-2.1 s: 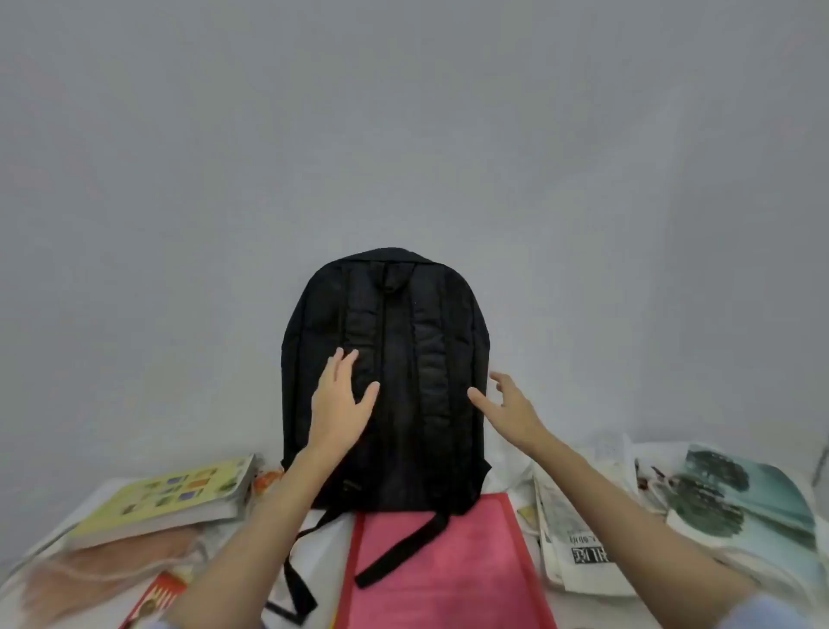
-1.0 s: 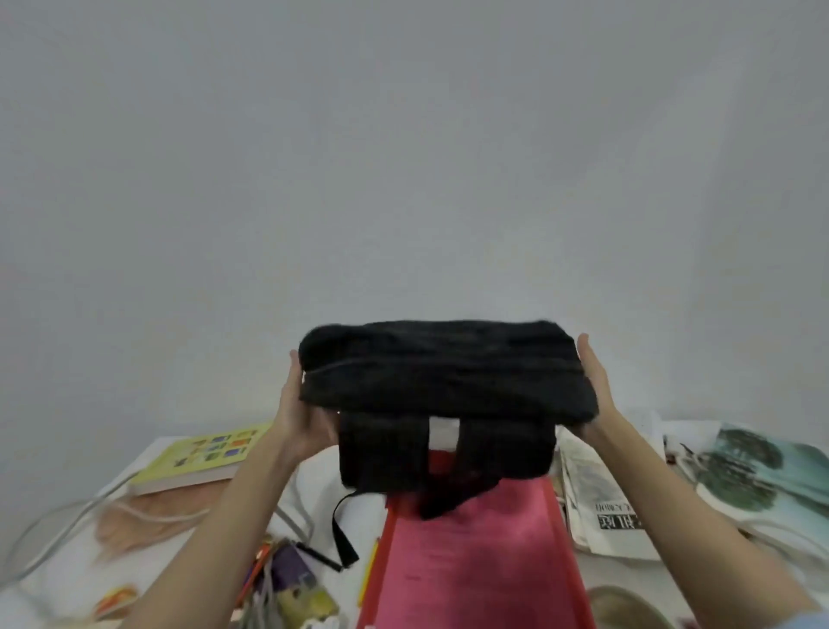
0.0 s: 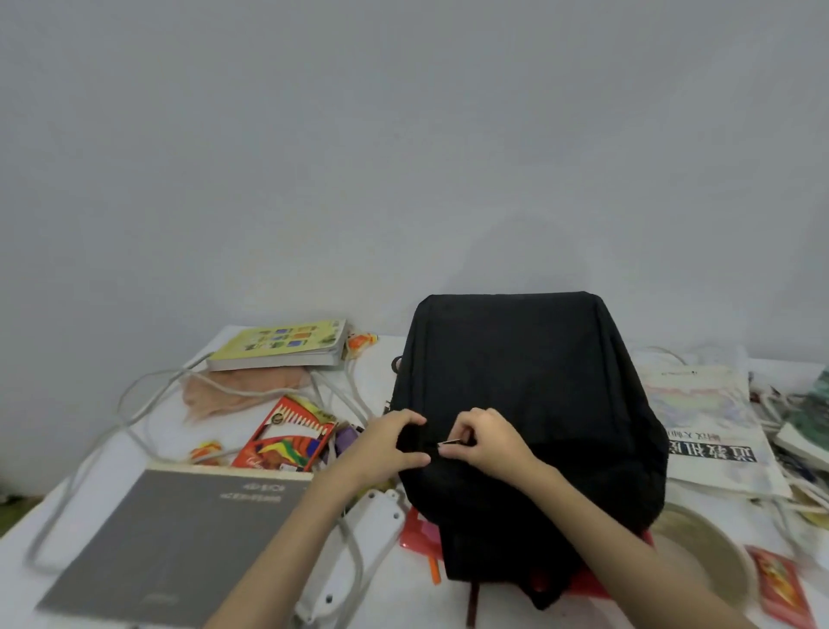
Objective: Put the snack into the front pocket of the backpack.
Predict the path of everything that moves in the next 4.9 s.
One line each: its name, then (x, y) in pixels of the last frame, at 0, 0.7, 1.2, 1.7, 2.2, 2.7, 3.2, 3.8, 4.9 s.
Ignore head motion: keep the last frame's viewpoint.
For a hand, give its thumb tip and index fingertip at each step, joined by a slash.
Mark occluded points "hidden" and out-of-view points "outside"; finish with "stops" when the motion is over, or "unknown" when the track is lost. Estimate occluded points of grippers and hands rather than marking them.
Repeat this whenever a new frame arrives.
black backpack: (521, 421) (523, 426) (511, 415) (505, 417) (510, 422) (508, 426) (501, 422) (510, 420) (510, 420)
small red snack packet: (781, 586) (781, 586) (792, 597) (803, 607) (696, 472) (539, 409) hidden hidden hidden
teal landscape-cover book: (810, 421) (810, 421) (810, 421) (810, 421) (810, 421) (810, 421) (810, 421) outside outside
white book with black title band: (706, 425) (706, 425) (706, 425) (706, 425) (706, 425) (706, 425) (706, 425) (744, 424) (705, 427)
left hand: (429, 452)/(427, 412) (439, 438)/(430, 436) (471, 429)/(485, 412) (523, 430)/(534, 408) (467, 386)/(516, 344) (478, 397)/(520, 353) (575, 449)/(553, 447) (823, 506)/(780, 415) (722, 457)/(732, 457)
right hand: (435, 452)/(448, 449) (497, 433)/(511, 420) (642, 438)/(641, 426) (738, 578)/(779, 543) (652, 448)/(696, 456) (518, 418)/(533, 401) (606, 447)/(593, 436) outside outside

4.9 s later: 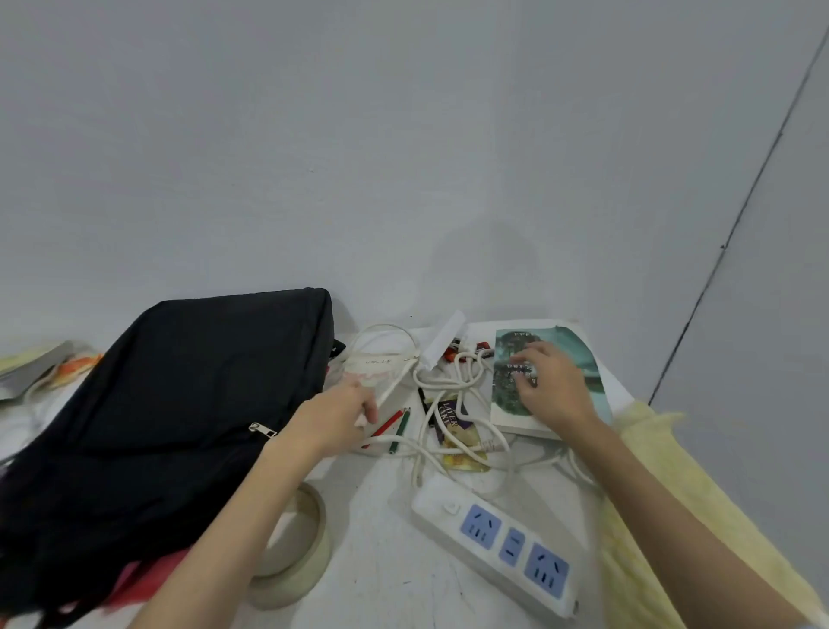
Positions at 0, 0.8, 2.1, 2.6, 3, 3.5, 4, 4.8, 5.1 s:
black backpack: (175, 434) (175, 434) (175, 434) (175, 434) (176, 426) (163, 423) (130, 431) (174, 432) (159, 424)
white book with black title band: (365, 396) (360, 402) (360, 402) (360, 402) (360, 402) (360, 402) (360, 402) (356, 399) (404, 353)
purple and yellow layer cake packet: (456, 434) (456, 434) (325, 344) (223, 393) (191, 417) (101, 482) (147, 453) hidden hidden
red chocolate snack packet: (464, 351) (464, 351) (464, 283) (249, 413) (202, 430) (90, 502) (146, 436) (122, 437) (113, 438)
left hand: (365, 423)/(377, 420) (454, 404)/(446, 393) (291, 327)/(294, 321) (205, 378)/(204, 368) (138, 456)/(119, 449) (121, 437)/(98, 440) (130, 485)/(136, 454) (200, 440)/(221, 423) (261, 380)/(269, 377)
right hand: (518, 369)/(514, 355) (494, 320)/(480, 320) (466, 279)/(459, 274) (264, 387)/(255, 388) (210, 414)/(206, 394) (137, 471)/(116, 451) (178, 423)/(169, 437) (348, 411)/(370, 433) (433, 338)/(444, 337)

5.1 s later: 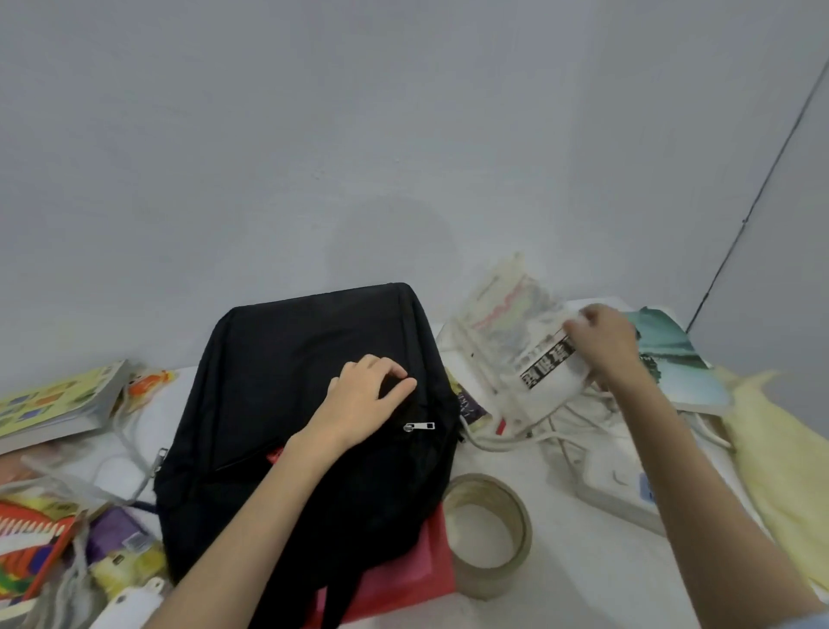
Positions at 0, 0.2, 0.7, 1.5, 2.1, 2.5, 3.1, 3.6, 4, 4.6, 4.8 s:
black backpack: (311, 434) (312, 429) (325, 421) (315, 440) (284, 448) (279, 457) (279, 457) (279, 457) (279, 457) (279, 457) (288, 447)
white book with black title band: (525, 340) (591, 320) (599, 354) stops
purple and yellow layer cake packet: (466, 405) (466, 405) (466, 405) (387, 421) hidden hidden hidden hidden hidden hidden hidden
purple and yellow layer cake packet: (123, 551) (123, 551) (123, 551) (123, 551) (123, 551) (123, 551) (123, 551) (106, 546) (166, 462) (327, 498) (319, 465)
orange and yellow snack bag: outside outside outside outside outside outside outside outside outside (238, 514) (249, 500)
left hand: (412, 378)/(408, 375) (448, 384)/(432, 368) (408, 388)/(425, 352) (262, 443)/(273, 424) (307, 487)/(291, 464) (283, 470)/(271, 457) outside outside outside (253, 453)/(226, 482) (253, 444)/(264, 443)
right hand: (569, 322)/(571, 320) (645, 305)/(649, 304) (517, 354)/(514, 348) (407, 413)/(419, 417) (334, 463)/(323, 454) (312, 424)/(299, 422) (135, 481)/(128, 487) (93, 562)/(110, 516) (169, 448)/(150, 436) (328, 486)/(325, 500) (335, 450)/(330, 453)

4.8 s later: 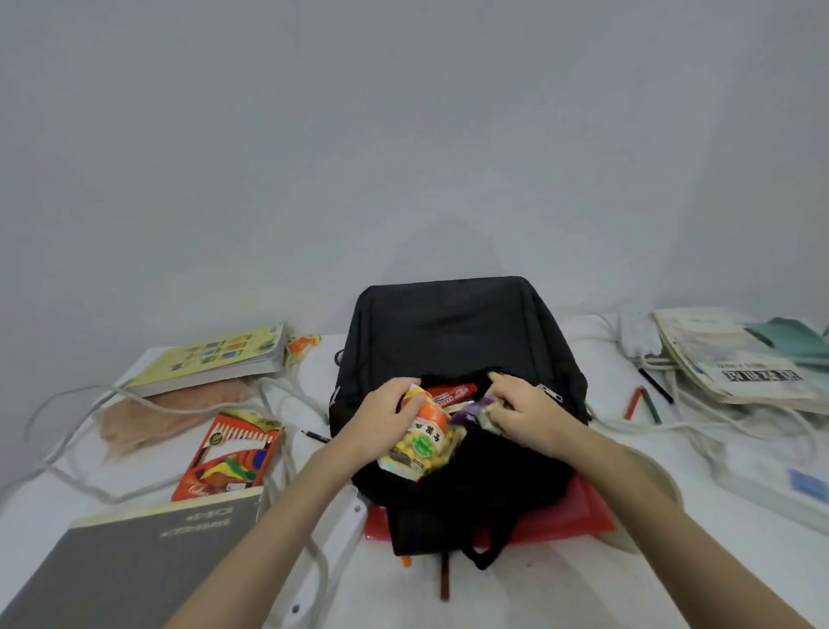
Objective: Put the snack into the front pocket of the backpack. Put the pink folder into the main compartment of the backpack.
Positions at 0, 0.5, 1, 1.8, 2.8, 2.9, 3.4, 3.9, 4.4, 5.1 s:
black backpack: (456, 396) (457, 403) (461, 404) (472, 397) (472, 397) (472, 397) (466, 406) (466, 403) (474, 402) (474, 402)
orange and yellow snack bag: (421, 436) (420, 414) hidden hidden hidden hidden hidden hidden hidden hidden
orange and yellow snack bag: (302, 346) (302, 346) (302, 346) hidden (256, 308) (274, 304) (481, 379) (479, 383) hidden hidden
gray notebook: (136, 568) (136, 568) (136, 568) (136, 568) (136, 568) (136, 568) (136, 568) (136, 568) (136, 568) (90, 549)
left hand: (422, 392)/(425, 394) (405, 374)/(408, 367) (396, 416)/(390, 407) (318, 341)/(312, 315) (238, 297)/(240, 313) (255, 290)/(267, 297) (458, 395)/(460, 391) (433, 415)/(437, 381) (252, 582)/(236, 491) (85, 536)/(142, 478)
right hand: (490, 405)/(483, 408) (418, 460)/(427, 445) (463, 419)/(471, 433) (384, 360)/(396, 330) (391, 389)/(392, 358) (440, 418)/(415, 365) (487, 330)/(493, 327) (495, 350)/(502, 348) (380, 433)/(378, 422) (352, 540)/(297, 503)

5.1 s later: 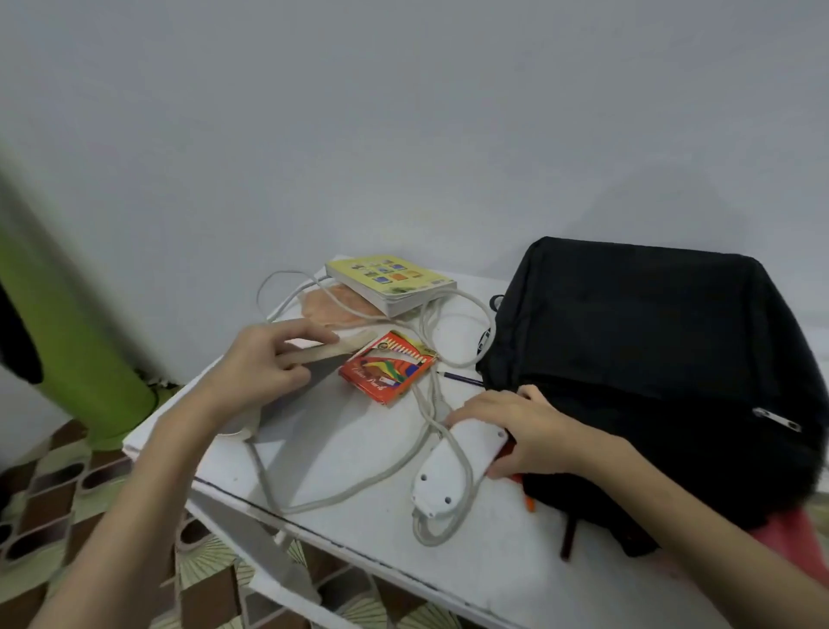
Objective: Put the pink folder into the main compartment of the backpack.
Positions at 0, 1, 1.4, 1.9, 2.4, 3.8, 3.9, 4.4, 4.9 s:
black backpack: (654, 383) (792, 283) (661, 358) (648, 373) (634, 379) (655, 374) (654, 375) (653, 375) (649, 381)
gray notebook: (304, 383) (285, 417) stops
left hand: (298, 373)/(338, 346) (520, 382)/(545, 385) (537, 306)/(553, 294) (772, 401)/(770, 363) (794, 421)/(766, 424) (502, 363)/(515, 327) (492, 362)/(507, 343) (500, 380)/(487, 390) (479, 373)/(467, 362)
right hand: (481, 466)/(440, 414) outside (660, 468)/(623, 413) outside/(824, 416) (809, 421)/outside (647, 497)/(612, 397) (654, 481)/(617, 392) (622, 464)/(598, 404) (482, 372)/(488, 362)

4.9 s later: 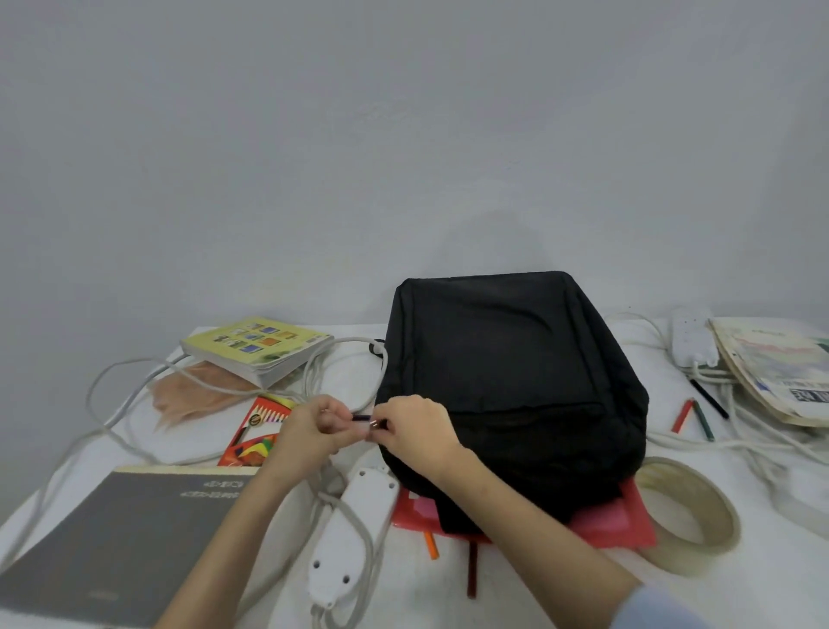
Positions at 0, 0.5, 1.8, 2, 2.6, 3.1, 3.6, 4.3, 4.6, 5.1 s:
black backpack: (512, 396) (513, 397) (500, 400) (502, 402) (501, 399) (490, 394) (499, 392) (534, 379) (543, 382) (522, 398)
left hand: (363, 429)/(348, 421) (401, 411)/(384, 419) (361, 428)/(363, 419) (370, 432)/(375, 438) (370, 407)/(370, 434) (369, 410)/(362, 419) (481, 448)/(485, 435) (555, 389)/(535, 393) (579, 379)/(552, 391) (489, 308)/(484, 327)
right hand: (366, 427)/(371, 414) (415, 447)/(420, 455) (426, 413)/(434, 429) (427, 414)/(434, 429) (382, 443)/(394, 448) (481, 455)/(487, 461) (506, 473)/(518, 467) (557, 419)/(573, 419) (552, 412)/(570, 426) (666, 374)/(678, 378)

